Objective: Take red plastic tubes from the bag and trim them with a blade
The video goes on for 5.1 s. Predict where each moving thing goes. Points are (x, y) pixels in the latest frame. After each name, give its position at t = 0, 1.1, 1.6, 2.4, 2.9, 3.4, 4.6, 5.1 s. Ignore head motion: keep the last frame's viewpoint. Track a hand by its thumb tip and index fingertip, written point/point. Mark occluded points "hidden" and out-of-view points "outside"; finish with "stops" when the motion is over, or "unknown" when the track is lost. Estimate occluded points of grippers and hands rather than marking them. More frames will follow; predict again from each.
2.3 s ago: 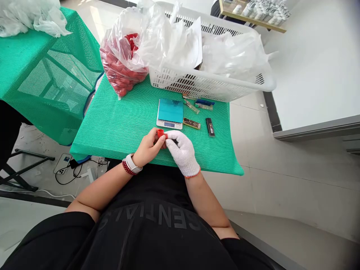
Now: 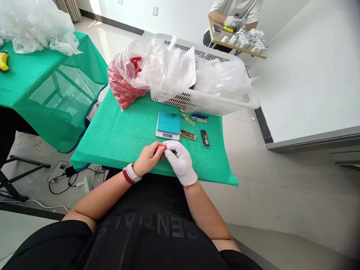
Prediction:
red plastic elbow tube: (163, 147) (159, 108) (149, 66) (178, 94) (162, 99) (160, 80) (166, 98) hidden
small translucent plastic bag: hidden hidden hidden (192, 90) (191, 100) (183, 94) (177, 97) (177, 91)
left hand: (165, 146)/(166, 152) (160, 104)/(162, 114) (148, 63)/(152, 70) (183, 89)/(184, 101) (165, 96)/(160, 108) (158, 68)/(162, 85) (164, 99)/(170, 96) (162, 81)/(162, 85)

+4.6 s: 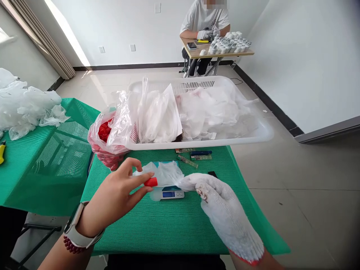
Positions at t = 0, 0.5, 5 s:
left hand: (149, 186)/(156, 176) (137, 180)/(139, 182) (146, 169)/(146, 173)
right hand: (194, 183)/(183, 183) (202, 178)/(189, 176) unknown

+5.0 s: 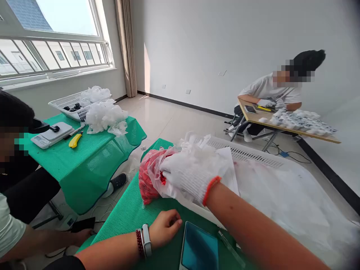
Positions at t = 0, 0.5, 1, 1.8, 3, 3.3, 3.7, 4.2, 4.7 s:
left hand: (183, 221)/(180, 225) (181, 223)/(181, 228) (183, 222)/(180, 227) (188, 219)/(180, 221) (187, 228)/(182, 231) (187, 230)/(183, 231) (188, 228)/(183, 231) (192, 235)/(192, 234) (198, 248)/(201, 243)

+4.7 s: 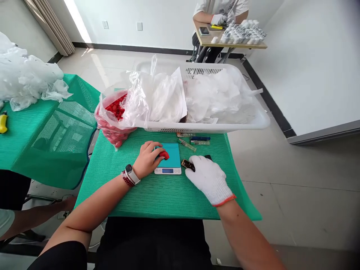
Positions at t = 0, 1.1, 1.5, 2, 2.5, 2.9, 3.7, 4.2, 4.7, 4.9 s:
red plastic elbow tube: (165, 154) (155, 147) (159, 149) (159, 150) (159, 150) (160, 151) stops
gold lighter: (189, 165) (183, 142) (177, 147) (173, 150) stops
left hand: (163, 155)/(165, 151) (156, 149)/(154, 145) (162, 154)/(156, 148) (163, 157)/(157, 149) (162, 157)/(157, 148) (163, 157)/(158, 150) stops
right hand: (192, 167)/(192, 166) (184, 142)/(178, 148) (178, 149)/(173, 151) (173, 152)/(169, 153) (170, 155)/(167, 154) stops

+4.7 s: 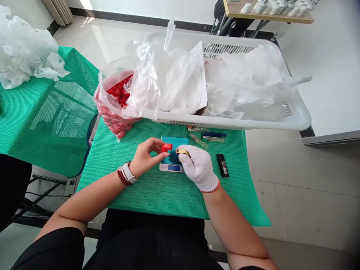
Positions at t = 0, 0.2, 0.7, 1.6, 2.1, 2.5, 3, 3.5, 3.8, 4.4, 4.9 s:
red plastic elbow tube: (166, 147) (167, 149) (167, 146) (160, 145) (135, 148) (147, 153) (150, 154) (145, 152) (150, 156) (152, 155) (151, 151)
gold lighter: (182, 151) (184, 149) (184, 150) (183, 149) (175, 158) (170, 158) (170, 154) (166, 162) (169, 160) (170, 159) (195, 144)
left hand: (170, 155)/(164, 146) (170, 156)/(165, 147) (170, 154)/(164, 145) (164, 147)/(162, 141) (141, 149)/(137, 145) (152, 159)/(148, 151) (153, 159)/(148, 152) (149, 156)/(145, 149) (153, 159)/(150, 152) (155, 157)/(151, 153) (153, 153)/(149, 151)
right hand: (181, 153)/(177, 150) (182, 152)/(178, 149) (182, 152)/(177, 149) (181, 151)/(178, 149) (172, 162)/(168, 158) (168, 162)/(164, 161) (168, 160)/(165, 161) (163, 165)/(162, 166) (166, 164)/(165, 164) (168, 163)/(165, 164) (194, 148)/(194, 141)

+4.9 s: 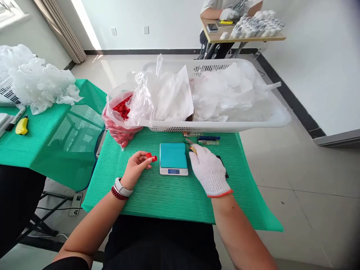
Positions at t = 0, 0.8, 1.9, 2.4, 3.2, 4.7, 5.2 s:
red plastic elbow tube: (151, 157) (159, 164) (164, 181) (164, 189) stops
gold lighter: (193, 149) (201, 157) stops
left hand: (153, 158)/(150, 157) (162, 167)/(158, 162) (168, 185)/(167, 178) (168, 195)/(162, 186) (167, 193)/(163, 189) (167, 191)/(167, 187) (169, 196)/(167, 189)
right hand: (191, 152)/(192, 147) (183, 172)/(180, 163) (169, 189)/(166, 187) (168, 194)/(166, 193) (169, 195)/(166, 194) (170, 194)/(166, 190) (171, 193)/(169, 190)

